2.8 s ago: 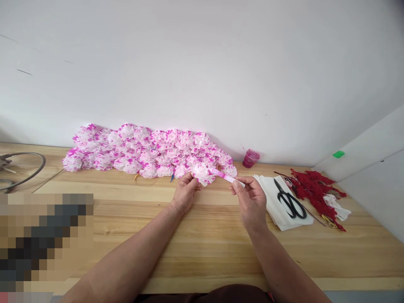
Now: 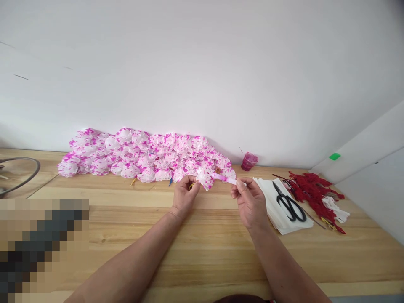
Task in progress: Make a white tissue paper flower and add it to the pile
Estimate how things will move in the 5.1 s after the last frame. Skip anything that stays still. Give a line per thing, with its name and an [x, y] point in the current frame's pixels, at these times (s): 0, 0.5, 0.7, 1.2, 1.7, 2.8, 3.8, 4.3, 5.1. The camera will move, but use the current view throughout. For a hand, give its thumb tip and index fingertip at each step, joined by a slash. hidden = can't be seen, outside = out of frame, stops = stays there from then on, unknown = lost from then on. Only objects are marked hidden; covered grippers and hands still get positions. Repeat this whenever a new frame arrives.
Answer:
left hand: [201, 183]/[198, 184] [202, 184]/[200, 184] [202, 184]/[200, 184] [201, 185]/[199, 185] [200, 185]/[197, 186] [204, 189]/[204, 178] [202, 186]/[200, 185] stops
right hand: [238, 182]/[238, 181] [231, 185]/[232, 183] [233, 184]/[234, 182] [236, 182]/[236, 181] [235, 183]/[236, 182] [239, 181]/[239, 181] [235, 184]/[236, 181] [233, 188]/[234, 185] [236, 188]/[239, 184]

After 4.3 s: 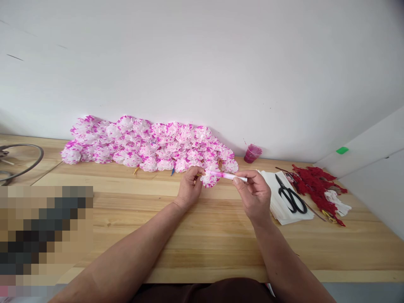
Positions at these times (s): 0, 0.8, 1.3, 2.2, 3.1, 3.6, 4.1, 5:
pink-dyed white tissue flower: [211, 175] [209, 173] [206, 169] [206, 167] [206, 165] [208, 167] [208, 168] [216, 171]
pink-stained rolled paper dye applicator: [232, 177] [234, 172] [238, 170] [229, 174] [261, 160] [279, 155] [262, 149] [256, 153]
left hand: [201, 179]/[204, 177] [205, 177]/[204, 175] [205, 175]/[203, 172] [204, 176]/[201, 176] [204, 176]/[202, 177] [205, 177]/[202, 178] [205, 177]/[202, 178] [210, 182]/[206, 182]
right hand: [236, 179]/[238, 176] [240, 179]/[243, 175] [242, 175]/[246, 171] [240, 173]/[241, 178] [275, 158]/[269, 170] [293, 153]/[294, 157] [262, 148]/[265, 148] [208, 182]/[213, 176]

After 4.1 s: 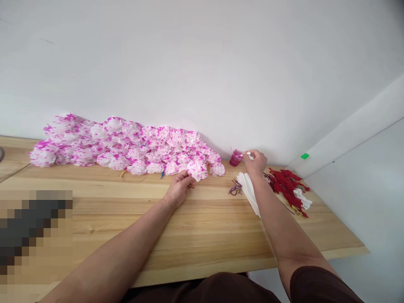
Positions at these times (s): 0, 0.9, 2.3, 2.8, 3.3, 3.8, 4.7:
pink-dyed white tissue flower: [198, 170] [206, 173] [209, 194] [210, 187] [209, 187] [122, 121] [134, 157]
left hand: [195, 178]/[192, 180] [199, 183]/[196, 183] [207, 203]/[208, 193] [206, 198]/[204, 192] [206, 194]/[204, 192] [124, 133]/[125, 130] [133, 162]/[128, 163]
right hand: [244, 153]/[247, 153] [198, 183]/[202, 178] [207, 202]/[210, 196] [201, 196]/[206, 194] [202, 195]/[205, 194] [199, 197]/[200, 198] [199, 197]/[201, 199]

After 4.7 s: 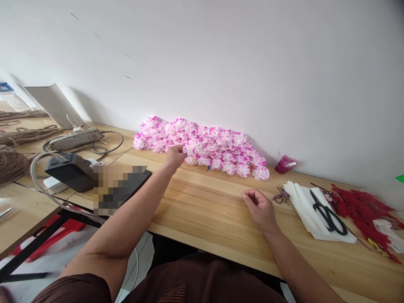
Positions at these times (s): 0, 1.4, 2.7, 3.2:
pink-dyed white tissue flower: [194, 150] [216, 142] [209, 149] [208, 147]
left hand: [193, 154]/[189, 153] [207, 152]/[208, 150] [201, 148]/[204, 146] [209, 156]/[209, 157]

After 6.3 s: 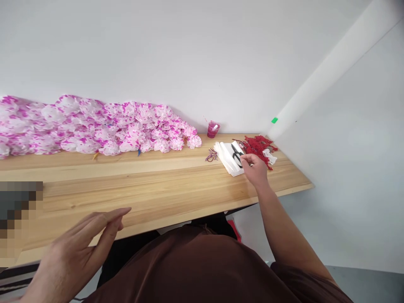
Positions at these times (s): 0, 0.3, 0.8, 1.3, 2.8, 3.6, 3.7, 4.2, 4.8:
black scissors: [237, 156] [237, 156] [237, 156] [240, 153] [241, 154] [226, 174] [226, 173] [240, 148] [251, 149]
small stack of white tissue sheets: hidden hidden hidden [234, 159] [207, 173] [206, 175] [204, 174] [185, 176] [172, 183]
single white tissue sheet: hidden hidden hidden hidden hidden hidden [220, 180] [217, 165] [235, 156]
left hand: [114, 228]/[128, 208] [151, 210]/[158, 202] [158, 210]/[164, 203] [220, 167]/[226, 167] [201, 181]/[202, 181] [200, 182]/[198, 184] [198, 180]/[196, 182] [173, 181]/[174, 183] [162, 197]/[164, 192]
right hand: [242, 159]/[240, 158] [237, 164]/[238, 164] [242, 158]/[243, 158] [241, 157]/[244, 154] [241, 160]/[242, 153] [225, 182]/[229, 179] [225, 181]/[228, 177] [237, 156]/[241, 152] [249, 155]/[254, 154]

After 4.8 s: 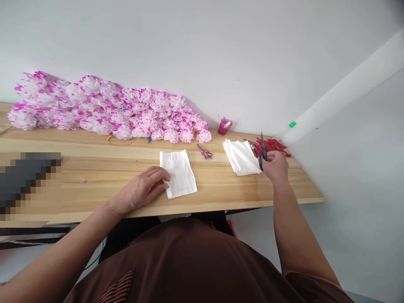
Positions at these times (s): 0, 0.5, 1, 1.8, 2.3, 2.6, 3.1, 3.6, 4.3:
black scissors: [263, 151] [248, 148] [247, 144] [247, 146] [247, 144] [252, 144] [252, 144] [244, 145] [248, 147]
left hand: [166, 186]/[169, 181] [161, 187]/[171, 184] stops
right hand: [259, 158]/[264, 157] [246, 155]/[248, 155] [243, 153]/[249, 149] [241, 153]/[246, 151] [249, 152]/[249, 150] [251, 150]/[253, 148] [253, 153]/[254, 150] [246, 152]/[248, 149] [246, 155]/[251, 153]

